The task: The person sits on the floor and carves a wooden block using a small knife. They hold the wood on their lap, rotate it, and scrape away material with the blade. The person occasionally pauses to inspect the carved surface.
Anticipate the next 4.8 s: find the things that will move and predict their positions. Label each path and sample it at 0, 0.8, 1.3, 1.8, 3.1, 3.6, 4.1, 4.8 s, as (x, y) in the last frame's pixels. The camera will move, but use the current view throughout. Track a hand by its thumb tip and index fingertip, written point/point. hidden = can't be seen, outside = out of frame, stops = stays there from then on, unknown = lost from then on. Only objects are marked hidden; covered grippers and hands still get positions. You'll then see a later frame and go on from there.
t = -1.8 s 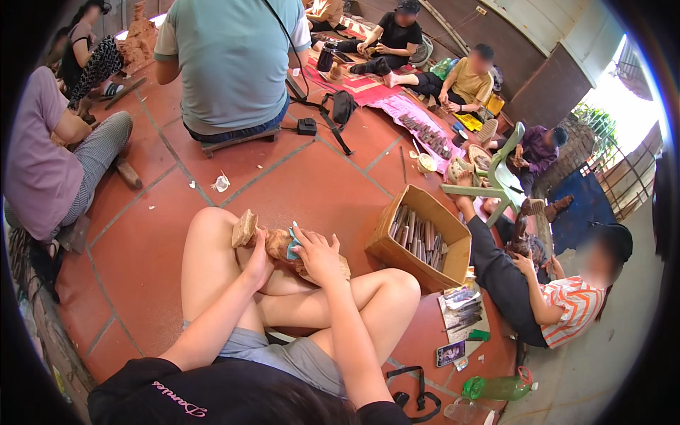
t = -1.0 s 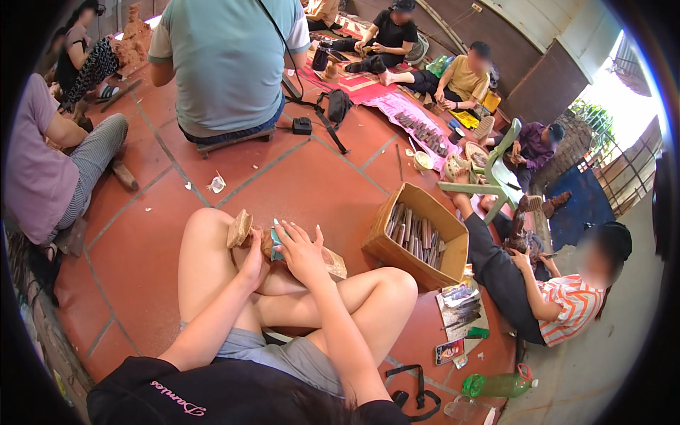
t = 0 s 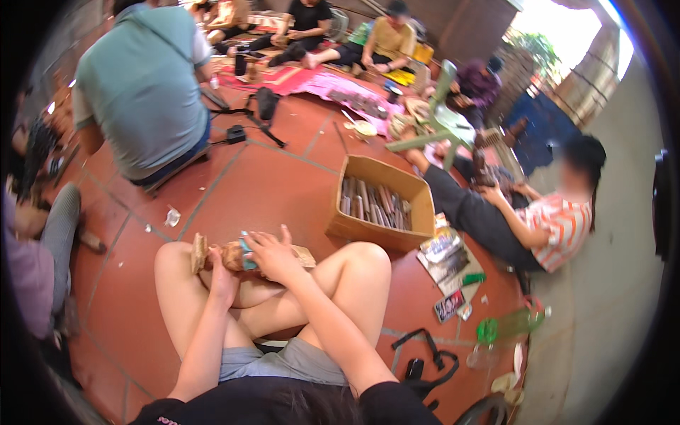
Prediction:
piece of blue sandpaper: (248, 251) (238, 248) (235, 248) (233, 247) (251, 250) (258, 250) (258, 250) (272, 250)
left hand: (209, 248)/(236, 241) (240, 264)/(236, 248) (237, 267)/(232, 251) (236, 267)/(231, 252) (258, 269)/(248, 250) (265, 271)/(253, 255) (266, 270)/(244, 250) (264, 268)/(245, 250)
right hand: (250, 256)/(247, 235) (238, 253)/(238, 234) (416, 252)/(444, 252) (435, 286)/(460, 290) (251, 244)/(255, 214) (252, 244)/(257, 229) (255, 241)/(260, 238) (272, 244)/(280, 242)

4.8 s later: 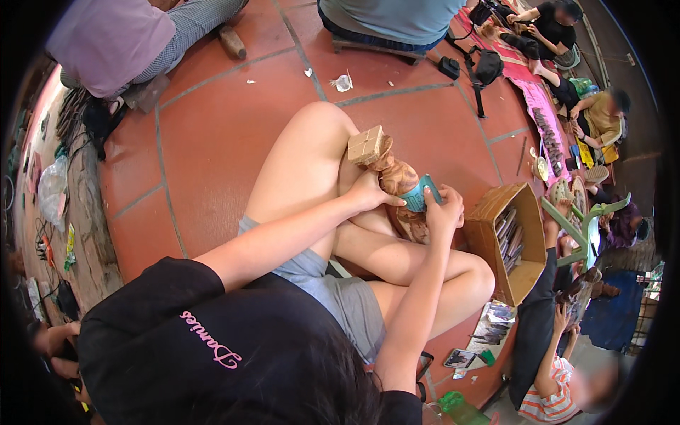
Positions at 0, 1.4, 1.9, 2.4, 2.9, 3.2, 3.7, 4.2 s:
right hand: (427, 190)/(434, 195) (432, 193)/(439, 198) (431, 182)/(440, 188) (424, 174)/(433, 180) (429, 176)/(435, 182) stops

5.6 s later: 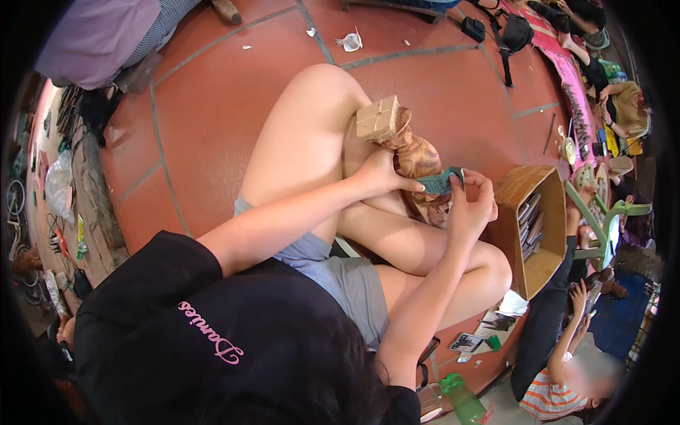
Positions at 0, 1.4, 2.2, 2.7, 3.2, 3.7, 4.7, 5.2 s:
carved wooden statue: (419, 161) (417, 170) (420, 161) (415, 175) (417, 173) (410, 188) (424, 148) (419, 144)
piece of blue sandpaper: (440, 182) (476, 179) (486, 159) (483, 165) (474, 162) (461, 159) (458, 143) (439, 126)
left hand: (420, 189)/(410, 151) (423, 201)/(427, 137) (423, 165)/(423, 133) (391, 194)/(421, 164) (403, 177)/(416, 136) (396, 182)/(415, 161) (409, 141)/(414, 118) (411, 147)/(414, 122)
right hand: (454, 178)/(467, 182) (489, 182)/(488, 189) (486, 172)/(489, 177) (476, 178)/(491, 164) (483, 174)/(488, 157) (461, 173)/(480, 157) (463, 162)/(467, 151) (436, 150)/(441, 139)

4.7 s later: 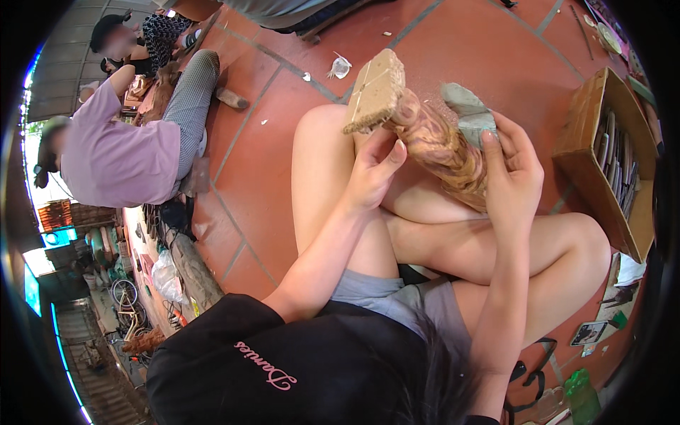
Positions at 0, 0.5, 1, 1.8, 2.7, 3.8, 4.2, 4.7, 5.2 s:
carved wooden statue: (433, 142) (424, 141) (437, 151) (448, 159) (452, 162) (424, 138) (434, 142) (441, 148) (440, 148)
piece of blue sandpaper: (470, 113) (430, 109) (453, 113) (487, 142) (502, 145) (489, 123) (508, 138) (493, 132) (490, 125)
left hand: (405, 146)/(410, 113) (410, 153)/(412, 119) (422, 169)/(421, 123) (433, 188)/(427, 123) (430, 183)/(428, 137) (389, 143)/(387, 104) (388, 137)/(388, 102) (410, 148)/(407, 107) (419, 156)/(421, 121)
right hand: (486, 133)/(488, 116) (442, 138)/(442, 122) (448, 121)/(463, 103) (478, 129)/(483, 134) (488, 131)/(503, 136) (485, 141)/(520, 90) (516, 138)/(517, 126) (513, 135)/(502, 122) (479, 141)/(489, 111)

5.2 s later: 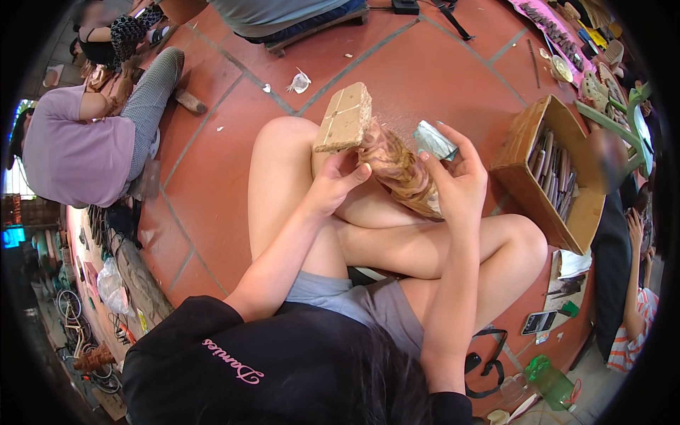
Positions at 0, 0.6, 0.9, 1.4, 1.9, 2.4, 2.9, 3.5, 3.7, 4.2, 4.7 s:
carved wooden statue: (389, 159) (386, 158) (389, 164) (381, 171) (378, 171) (383, 175) (377, 170) (380, 175) (372, 169) (379, 176) (390, 183)
piece of blue sandpaper: (433, 141) (419, 148) (412, 140) (408, 144) (400, 142) (405, 144) (403, 138) (402, 137) (396, 137) stops
left hand: (371, 165)/(373, 136) (368, 165)/(366, 135) (362, 167)/(352, 125) (356, 185)/(351, 131) (356, 194)/(350, 137) (359, 207)/(357, 140) (355, 197)/(352, 136) (364, 202)/(357, 137) (355, 195)/(348, 138) (347, 211)/(350, 146) (358, 226)/(362, 154)
right hand: (424, 154)/(434, 130) (410, 162)/(420, 138) (411, 147)/(420, 134) (423, 140)/(422, 140) (403, 143)/(422, 128) (402, 147)/(415, 133) (398, 149)/(420, 123) (396, 151)/(427, 124) (393, 154)/(420, 125) (389, 159)/(404, 125) (396, 152)/(417, 130)

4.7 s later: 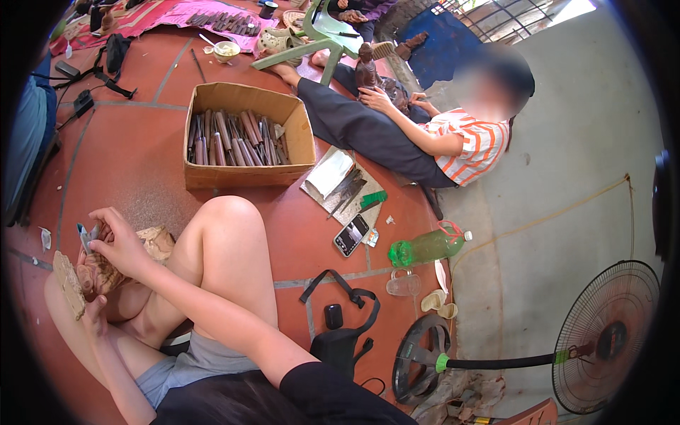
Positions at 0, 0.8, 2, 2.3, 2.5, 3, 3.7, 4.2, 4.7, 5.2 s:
piece of blue sandpaper: (87, 236) (92, 231) (91, 228) (88, 228) (87, 228) (93, 225) (95, 221) (171, 125) (226, 152) (217, 163)
left hand: (112, 316)/(82, 266) (101, 300)/(79, 268) stops
right hand: (97, 246)/(95, 219) (95, 238)/(97, 223) (96, 234)/(92, 224) (97, 240)/(91, 228) (97, 246)/(92, 232) (96, 244)/(96, 235) (98, 233)/(98, 230) (179, 151)/(179, 134) (228, 152)/(234, 151) (218, 167)/(224, 156)

